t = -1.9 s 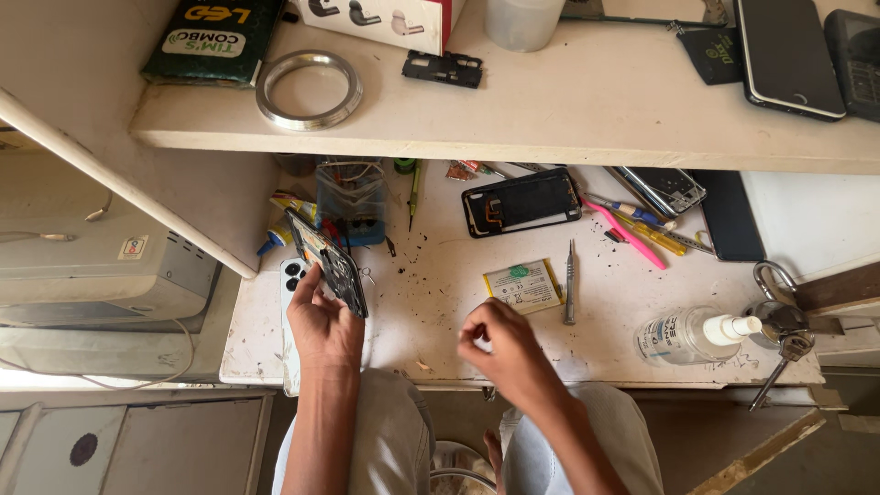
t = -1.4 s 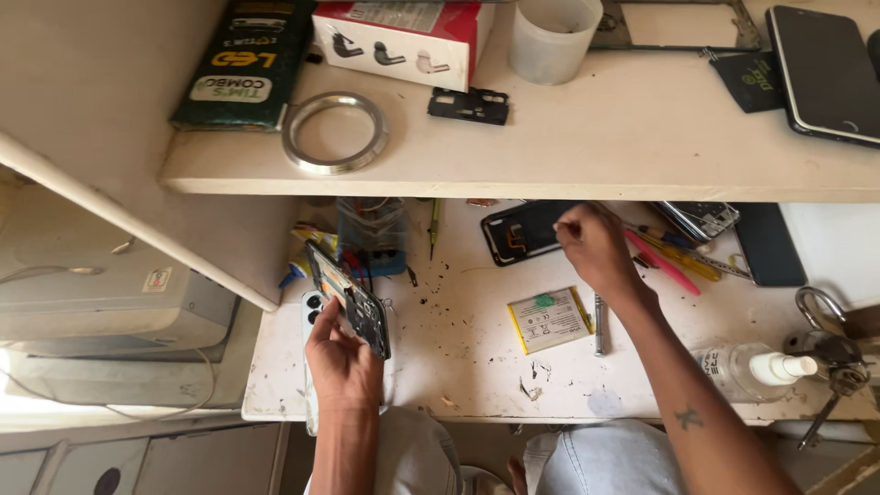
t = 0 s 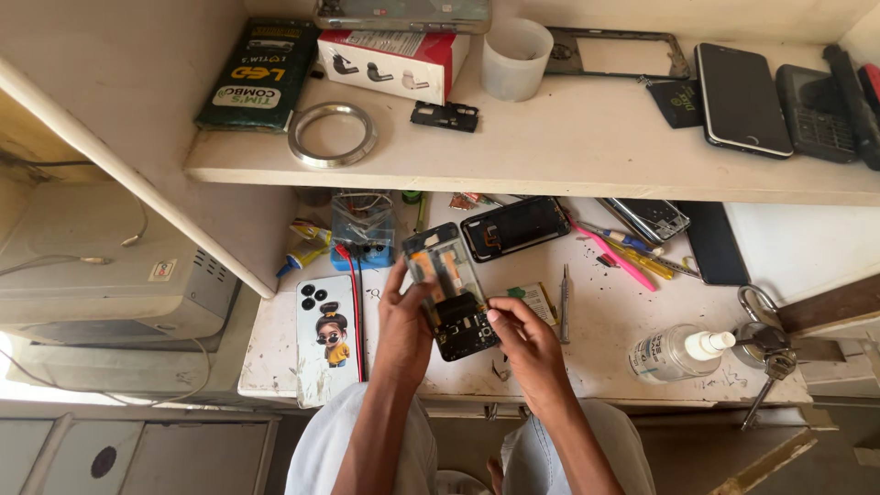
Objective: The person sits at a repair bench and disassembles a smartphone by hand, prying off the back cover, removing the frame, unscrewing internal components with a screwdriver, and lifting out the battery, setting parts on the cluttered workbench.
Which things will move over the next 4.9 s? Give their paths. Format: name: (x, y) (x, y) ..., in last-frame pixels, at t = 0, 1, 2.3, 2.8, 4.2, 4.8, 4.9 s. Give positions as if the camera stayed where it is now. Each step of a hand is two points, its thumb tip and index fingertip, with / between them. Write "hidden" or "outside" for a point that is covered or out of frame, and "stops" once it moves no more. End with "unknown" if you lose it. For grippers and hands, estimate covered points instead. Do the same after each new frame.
left hand: (431, 282)/(420, 247) (444, 281)/(437, 243) (440, 274)/(426, 239) (443, 274)/(428, 239) (440, 277)/(424, 243) (451, 281)/(443, 249) (464, 298)/(445, 247)
right hand: (493, 314)/(485, 307) (476, 311)/(477, 296) (470, 342)/(469, 292) (471, 343)/(472, 301) (474, 349)/(469, 302) (471, 341)/(467, 296) (474, 339)/(470, 293)

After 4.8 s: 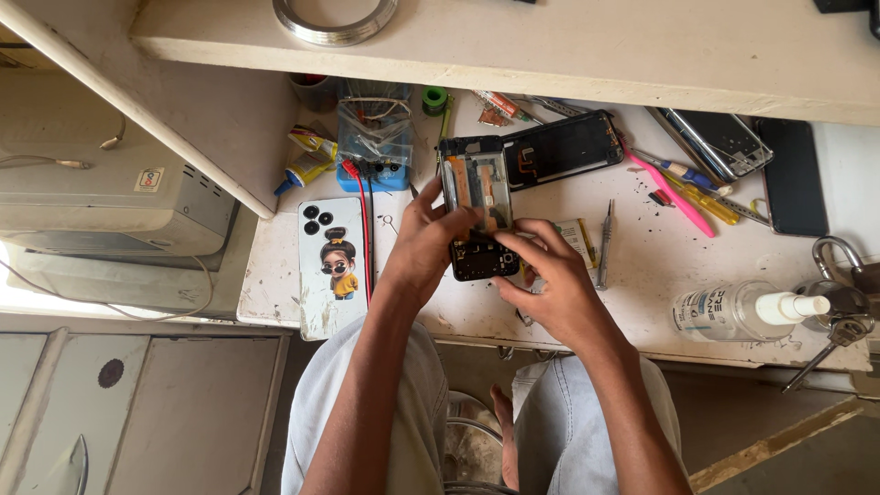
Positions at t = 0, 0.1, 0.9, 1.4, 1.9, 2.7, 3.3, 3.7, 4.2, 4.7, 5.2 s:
opened smartphone body: (478, 209) (484, 209) (480, 188) (471, 199) stops
silver precision screwdriver: (605, 245) (605, 245) (608, 236) (557, 245) (542, 249) (538, 249) (532, 257) stops
black plastic motherboard cover: (484, 257) (490, 260) (496, 235) (482, 242) stops
left hand: (478, 213)/(470, 174) (491, 235)/(472, 172) (482, 250)/(452, 161) (473, 251)/(455, 177) (473, 251)/(463, 186) (470, 252)/(459, 184) (472, 253)/(461, 181) stops
right hand: (496, 284)/(495, 232) (500, 283)/(499, 229) (614, 255)/(628, 264) (573, 242)/(582, 239) (558, 248)/(567, 242) (549, 253)/(552, 239) (542, 251)/(553, 249) (537, 260)/(539, 257) (529, 244)/(544, 260) (538, 273)/(526, 261) (536, 258)/(542, 260)

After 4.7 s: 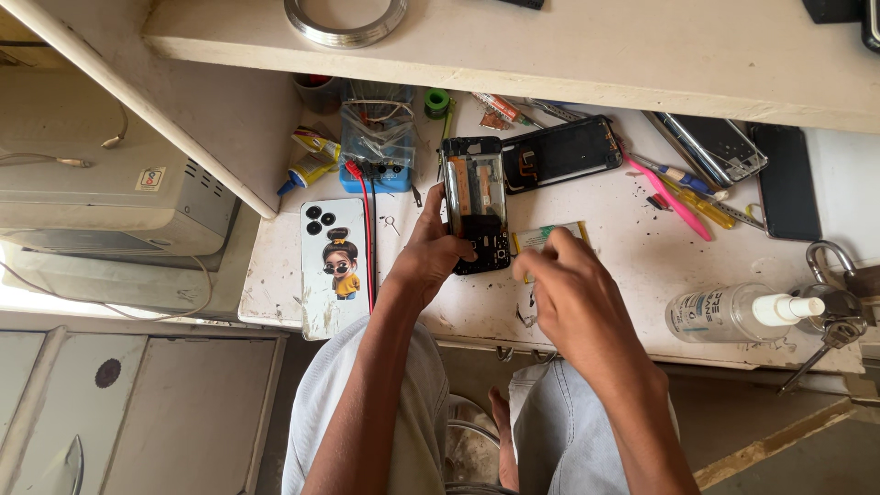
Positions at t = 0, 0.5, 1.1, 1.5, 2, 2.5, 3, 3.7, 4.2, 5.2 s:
silver precision screwdriver: (528, 259) (527, 259) (523, 258) (527, 260) (531, 258) (545, 261) (544, 262) (539, 310) hidden hidden
right hand: (539, 274)/(527, 262) (537, 259)/(542, 261) (537, 266)/(538, 262) (537, 261)/(542, 262) (541, 253)/(548, 246) (540, 269)/(551, 233) (536, 262)/(555, 249) (538, 278)/(551, 252) (498, 301)/(524, 303) (539, 270)/(551, 284)

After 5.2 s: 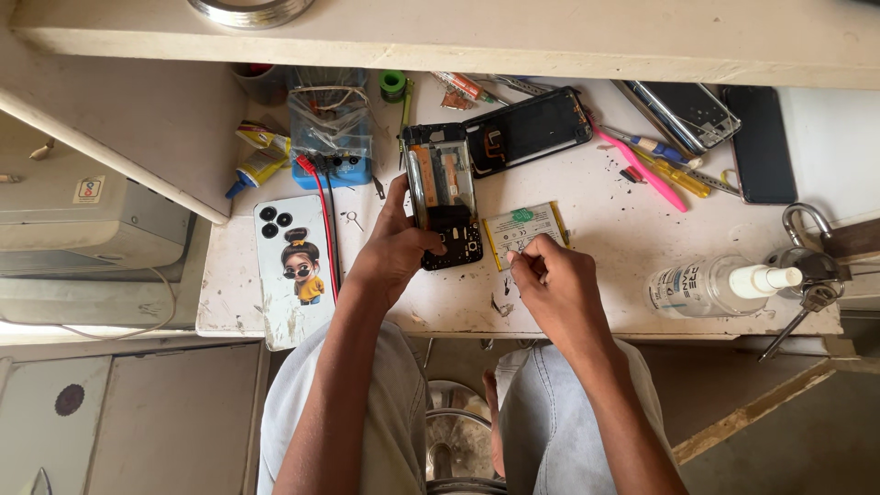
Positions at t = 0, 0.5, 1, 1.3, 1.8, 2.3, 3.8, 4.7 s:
left hand: (440, 248)/(430, 172) (440, 247)/(430, 173) (440, 247)/(429, 173) (441, 247)/(428, 173) (442, 246)/(427, 171) (441, 227)/(428, 174) (439, 221)/(429, 175) (438, 202)/(434, 178)
right hand: (509, 255)/(523, 269) (508, 254)/(522, 267) (507, 253)/(518, 252) (481, 271)/(475, 221) (471, 268)/(471, 214) (471, 268)/(475, 217) (478, 269)/(467, 208) (468, 272)/(472, 215)

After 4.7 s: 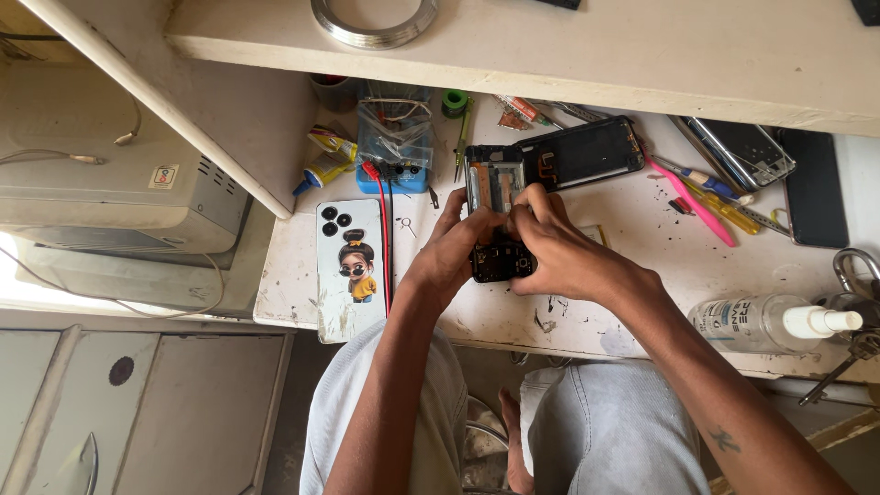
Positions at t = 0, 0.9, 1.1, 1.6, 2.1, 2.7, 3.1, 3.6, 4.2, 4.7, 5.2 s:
black plastic motherboard cover: (502, 257) (501, 255) (506, 246) (577, 163) (590, 150) (599, 156) stops
left hand: (495, 217)/(489, 195) (485, 205)/(487, 199) (485, 200)/(486, 196) (485, 198)/(486, 193) (489, 201)/(490, 197) (491, 205)/(489, 196) (486, 210)/(469, 198) (489, 213)/(490, 197) (488, 204)/(492, 194) stops
right hand: (515, 288)/(523, 233) (514, 287)/(515, 226) (517, 278)/(522, 219) (583, 198)/(599, 148) (591, 181)/(612, 133) (598, 221)/(616, 222) (575, 262)/(587, 261) (536, 261)/(534, 261) (536, 261)/(534, 260) (549, 260)/(536, 262) (540, 261)/(535, 262)

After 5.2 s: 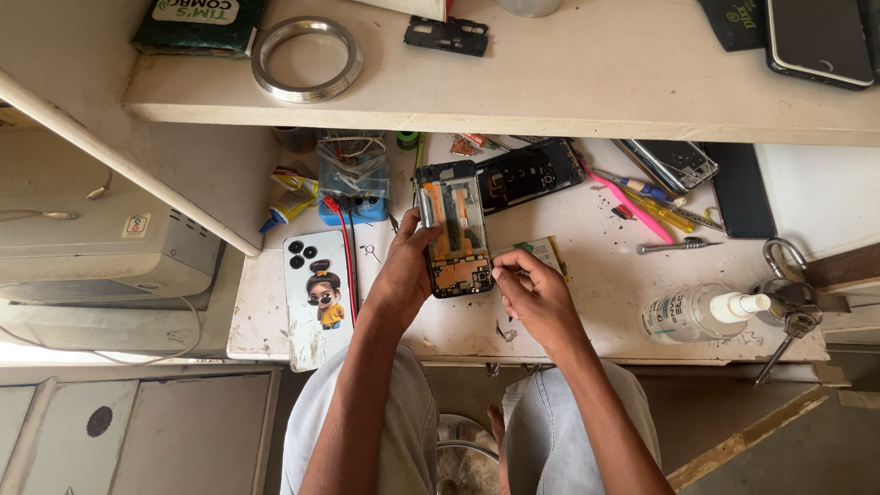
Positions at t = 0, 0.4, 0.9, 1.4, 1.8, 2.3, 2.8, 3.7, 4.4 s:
left hand: (434, 227)/(441, 210) (448, 235)/(441, 214) (442, 232)/(439, 213) (440, 228)/(448, 206) (435, 224)/(448, 199) (435, 231)/(441, 208) (436, 230)/(441, 210) (445, 229)/(443, 195) (446, 224)/(444, 191)
right hand: (494, 273)/(490, 274) (497, 272)/(493, 271) (489, 270)/(491, 268) (493, 270)/(490, 269) (494, 272)/(491, 269) (496, 274)/(494, 269) (500, 271)/(498, 266) (477, 294)/(479, 244) (474, 294)/(479, 250)

